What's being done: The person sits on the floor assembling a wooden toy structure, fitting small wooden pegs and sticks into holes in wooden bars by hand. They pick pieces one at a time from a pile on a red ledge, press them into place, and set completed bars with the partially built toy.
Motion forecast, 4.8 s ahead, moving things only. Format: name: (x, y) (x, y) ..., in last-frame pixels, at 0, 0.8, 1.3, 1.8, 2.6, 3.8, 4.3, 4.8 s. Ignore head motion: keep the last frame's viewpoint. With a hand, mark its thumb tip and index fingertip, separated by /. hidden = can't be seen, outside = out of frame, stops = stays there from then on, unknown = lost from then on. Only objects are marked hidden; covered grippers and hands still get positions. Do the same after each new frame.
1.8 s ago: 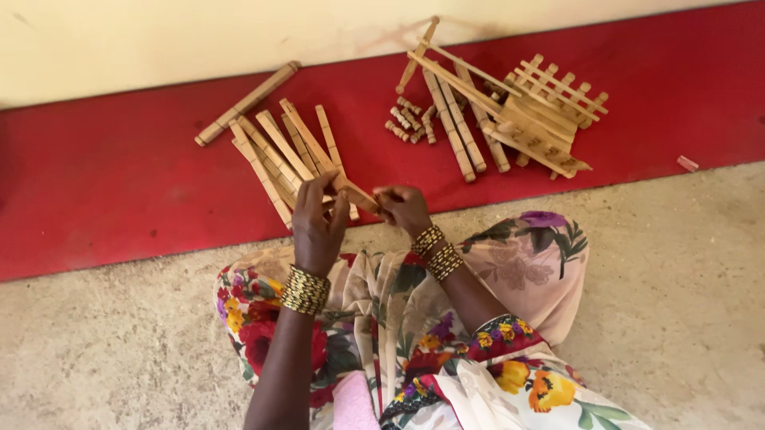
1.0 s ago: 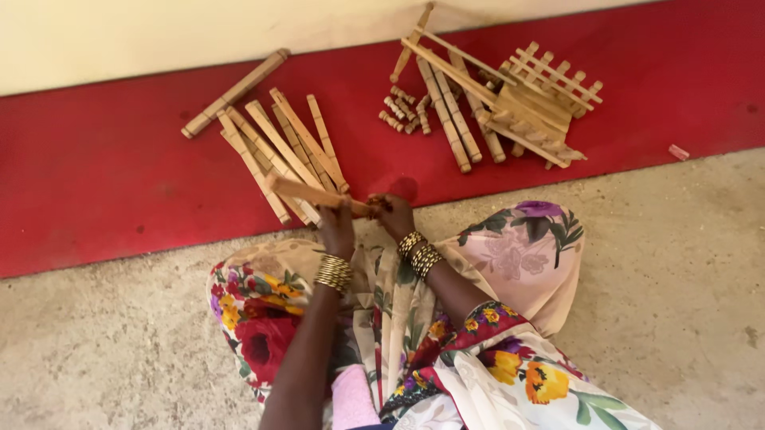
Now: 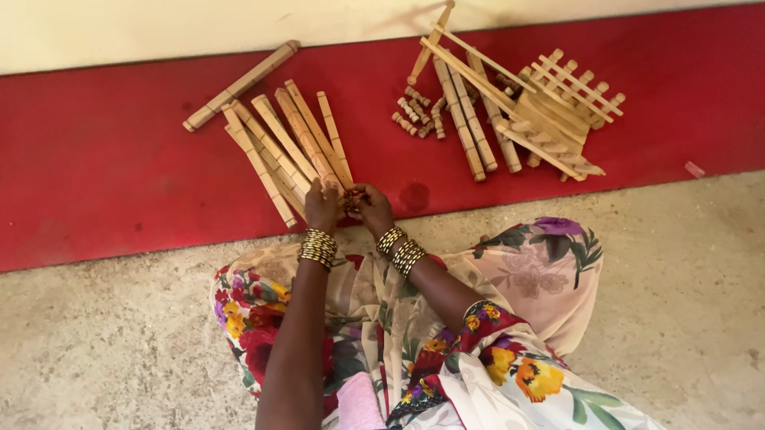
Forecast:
grooved wooden bar: (459, 121) (451, 116) (362, 152) (353, 187) (349, 186) (357, 154) (355, 164) (357, 167)
small orange-brown rag: (354, 199) (383, 198) (402, 197) (401, 206) (433, 156) hidden hidden (357, 163)
small turned wooden peg: (438, 122) (438, 122) (438, 122) (432, 129) (422, 141) (440, 148) stops
left hand: (336, 178)/(320, 171) (346, 190)/(328, 178) (347, 174)/(349, 177) (315, 146)/(314, 139) (314, 164)/(309, 157) (357, 148)/(353, 137) (329, 153)/(346, 143) (335, 150)/(348, 142)
right hand: (349, 192)/(343, 184) (455, 161)/(468, 147) (384, 206)/(392, 196) (392, 217)/(387, 207) (426, 137)/(425, 140) (377, 167)/(368, 153) (352, 177)/(348, 154) (362, 172)/(358, 154)

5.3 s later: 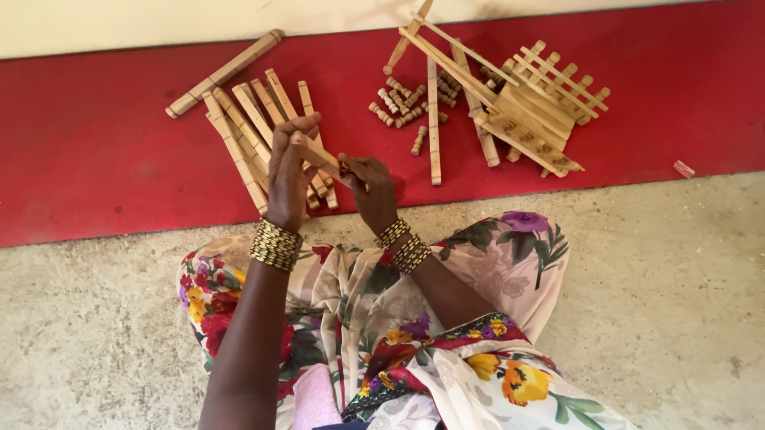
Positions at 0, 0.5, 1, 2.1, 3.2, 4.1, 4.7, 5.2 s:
grooved wooden bar: (325, 160) (330, 150) (327, 154) (335, 155) (341, 162) (330, 154) (341, 162) (337, 162)
small orange-brown rag: (345, 167) hidden hidden (356, 158) (360, 168) (334, 145) (375, 171) (383, 178)
left hand: (298, 135)/(312, 125) (309, 147)/(330, 128) (304, 139)/(326, 134) (313, 134)/(306, 136) (329, 142)/(320, 134) (327, 153)/(316, 145) (319, 141)/(311, 136) (302, 145)/(304, 131)
right hand: (347, 172)/(341, 148) (340, 160)/(337, 136) (350, 167)/(345, 150) (358, 162)/(354, 149) (365, 165)/(357, 152) (343, 161)/(340, 147) (373, 165)/(370, 159) (381, 174)/(378, 165)

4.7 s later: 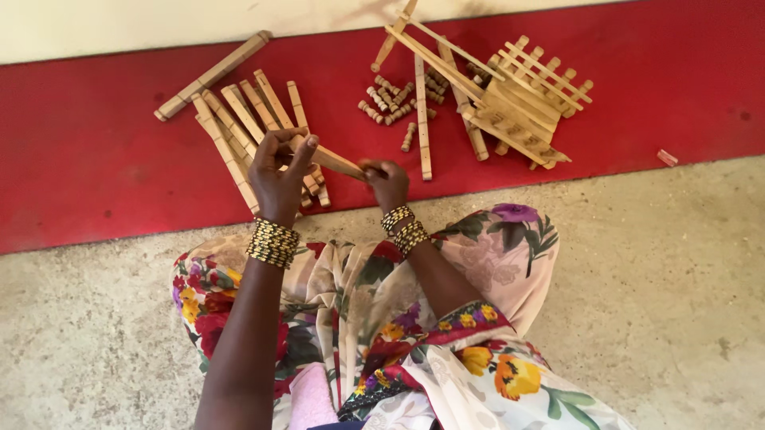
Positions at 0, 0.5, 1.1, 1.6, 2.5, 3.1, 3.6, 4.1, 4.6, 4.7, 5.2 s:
grooved wooden bar: (332, 160) (329, 161) (319, 158) (331, 157) (328, 155) (336, 160) (315, 148) (323, 156) (329, 158) (327, 157) (336, 163)
small orange-brown rag: (367, 170) (374, 176) (341, 159) (360, 165) (347, 155) (371, 175) (315, 137) (340, 153) (354, 164) (343, 159) (367, 171)
left hand: (309, 139)/(302, 135) (292, 143)/(294, 129) (309, 145)/(289, 141) (300, 142)/(301, 133) (306, 145)/(300, 127) (313, 153)/(301, 137) (308, 147)/(302, 130) (300, 147)/(297, 131) (305, 151)/(299, 140) (308, 151)/(301, 142) (314, 154)/(310, 134)
right hand: (364, 163)/(361, 157) (372, 172)/(369, 163) (347, 160)/(343, 148) (354, 166)/(356, 153) (350, 155)/(347, 147) (368, 166)/(367, 160) (328, 151)/(321, 138) (342, 162)/(340, 148) (349, 161)/(350, 153) (347, 163)/(347, 153) (365, 168)/(365, 162)

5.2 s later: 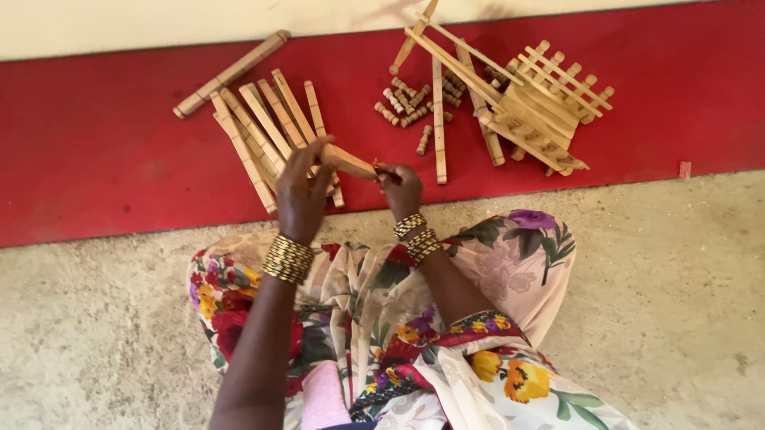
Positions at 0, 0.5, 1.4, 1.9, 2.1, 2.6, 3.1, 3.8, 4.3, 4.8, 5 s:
grooved wooden bar: (350, 164) (356, 157) (355, 157) (350, 172) (330, 166) (354, 173) (342, 171) (342, 157) (333, 156) stops
small orange-brown rag: (380, 172) (364, 148) (368, 158) (377, 174) (338, 160) (392, 178) (349, 164) (350, 147) (345, 154) (350, 150) (345, 139)
left hand: (330, 155)/(327, 136) (364, 165)/(360, 148) (358, 163)/(346, 144) (328, 166)/(317, 154) (322, 165)/(314, 145) (321, 173)/(318, 145) (329, 162)/(330, 151) (338, 156)/(335, 142) (332, 159)/(322, 138) stops
right hand: (378, 170)/(378, 163) (368, 166)/(359, 154) (369, 158)/(366, 148) (372, 169)/(370, 160) (346, 175)/(345, 157) (388, 171)/(385, 168) (353, 171)/(356, 160) (356, 166)/(351, 155) (354, 159)/(349, 145) (358, 149)/(354, 135) (357, 146)/(352, 132)

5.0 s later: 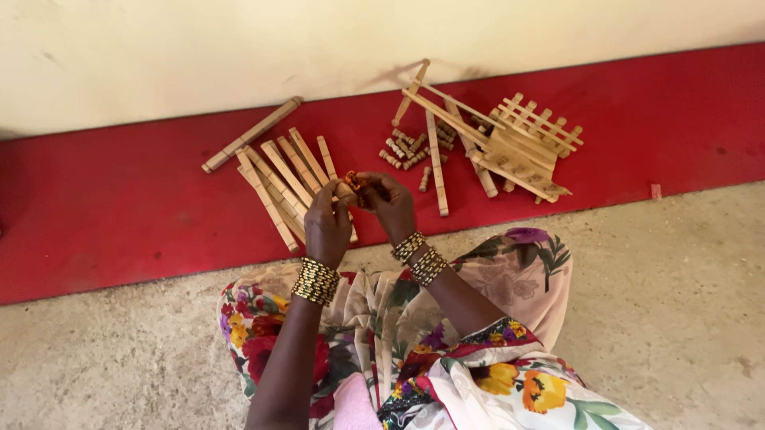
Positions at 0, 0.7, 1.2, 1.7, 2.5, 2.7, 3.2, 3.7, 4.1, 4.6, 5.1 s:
grooved wooden bar: (348, 193) (353, 206) (348, 207) (361, 213) (353, 205) (346, 202) (359, 220) (363, 207) (351, 208) (352, 204) (366, 220)
small orange-brown rag: (355, 183) (377, 208) (366, 208) (390, 216) (358, 202) (344, 189) (401, 231) (352, 169) (369, 209) (358, 192) (413, 234)
left hand: (343, 195)/(337, 180) (331, 194)/(325, 179) (327, 197)/(324, 181) (344, 203)/(340, 190) (336, 196)/(329, 180) (334, 199)/(331, 181) (327, 208)/(324, 190) (345, 203)/(338, 184) (338, 203)/(331, 185) (347, 203)/(341, 185) (334, 205)/(326, 189)
right hand: (366, 188)/(361, 176) (377, 210)/(379, 202) (369, 201)/(362, 195) (387, 205)/(382, 205) (368, 207)/(365, 197) (349, 204)/(345, 189) (400, 228)/(395, 222) (363, 171)/(360, 160) (369, 214)/(363, 199) (360, 202)/(358, 192) (406, 225)/(402, 221)

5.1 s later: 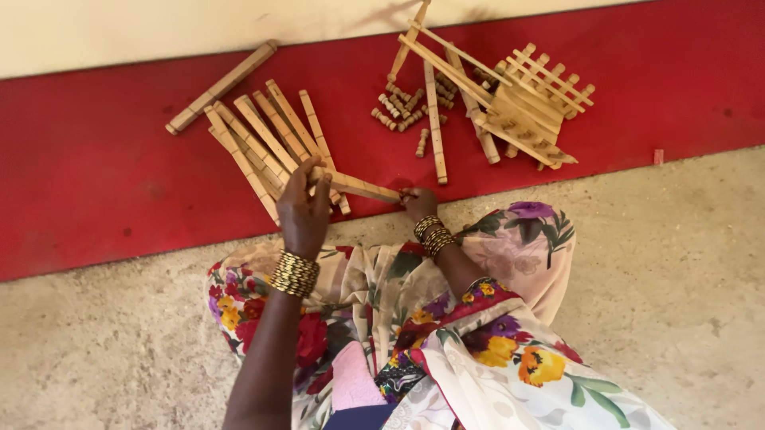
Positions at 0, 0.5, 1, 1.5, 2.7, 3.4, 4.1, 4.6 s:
grooved wooden bar: (357, 186) (336, 182) (345, 175) (359, 183) (344, 158) (334, 153) (357, 167) (333, 169)
small orange-brown rag: (405, 197) (342, 181) (355, 171) (399, 201) (362, 155) (356, 151) (346, 145) (375, 180)
left hand: (324, 175)/(314, 157) (325, 173)/(316, 156) (343, 179)/(338, 161) (331, 176)/(321, 155) (326, 151)/(316, 137) (341, 152)/(335, 139) (336, 161)/(327, 139) (305, 161)/(293, 142)
right hand: (397, 188)/(393, 183) (350, 187)/(345, 175) (367, 181)/(362, 167) (392, 189)/(386, 183) (357, 155)/(352, 146) (349, 148)/(335, 142) (357, 152)/(348, 132) (366, 177)/(367, 167)

